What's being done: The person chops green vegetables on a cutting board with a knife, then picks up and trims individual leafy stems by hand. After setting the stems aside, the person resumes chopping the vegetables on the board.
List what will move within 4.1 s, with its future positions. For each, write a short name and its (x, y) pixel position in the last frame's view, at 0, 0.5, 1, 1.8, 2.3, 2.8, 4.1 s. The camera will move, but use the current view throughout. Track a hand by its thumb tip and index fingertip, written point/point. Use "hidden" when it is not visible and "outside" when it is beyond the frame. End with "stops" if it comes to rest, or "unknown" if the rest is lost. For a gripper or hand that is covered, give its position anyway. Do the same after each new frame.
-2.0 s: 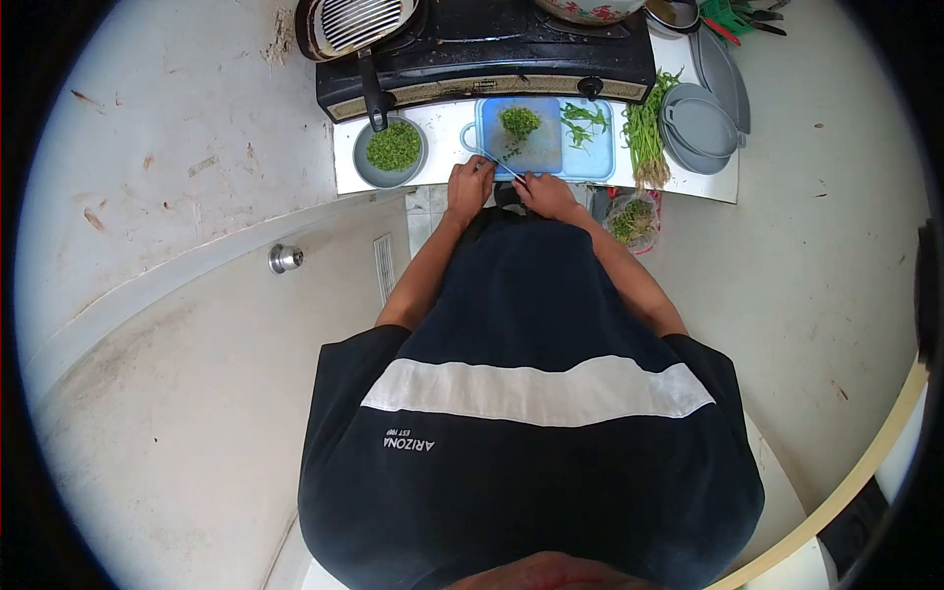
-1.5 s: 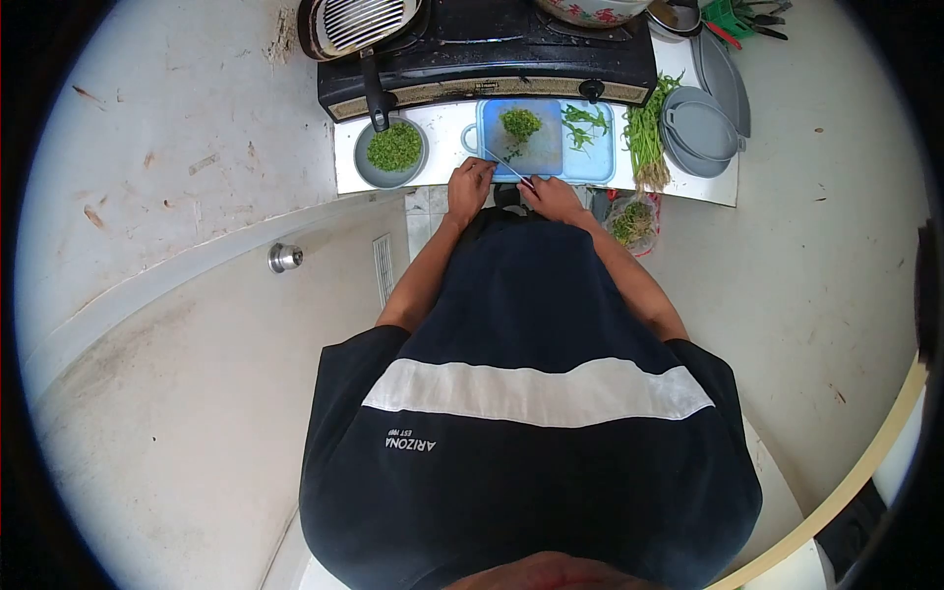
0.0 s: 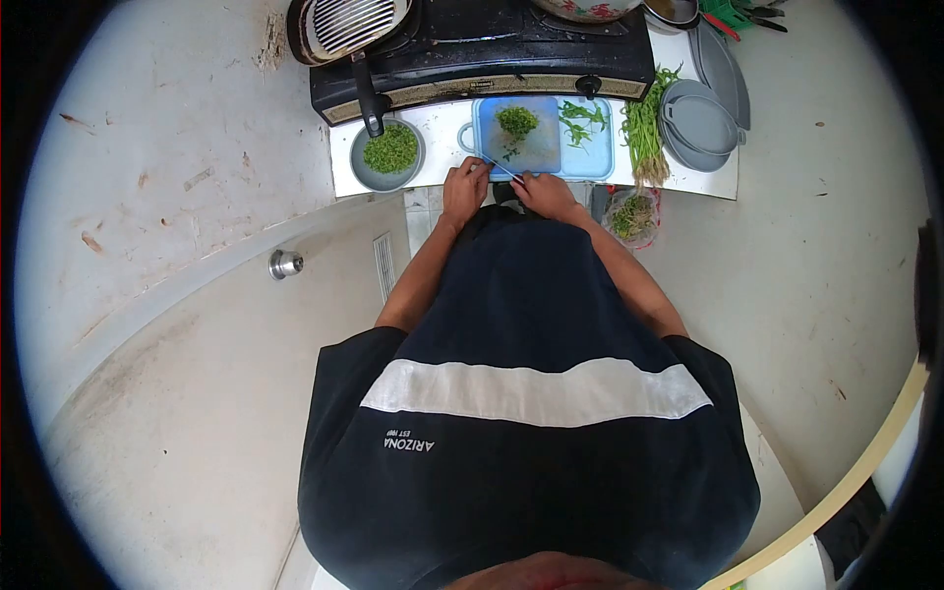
left hand: (486, 175)/(491, 168) (489, 169)/(488, 163) (490, 166)/(476, 164) (491, 166)/(475, 169) (490, 166)/(473, 172) (490, 166)/(474, 173) (490, 170)/(475, 180)

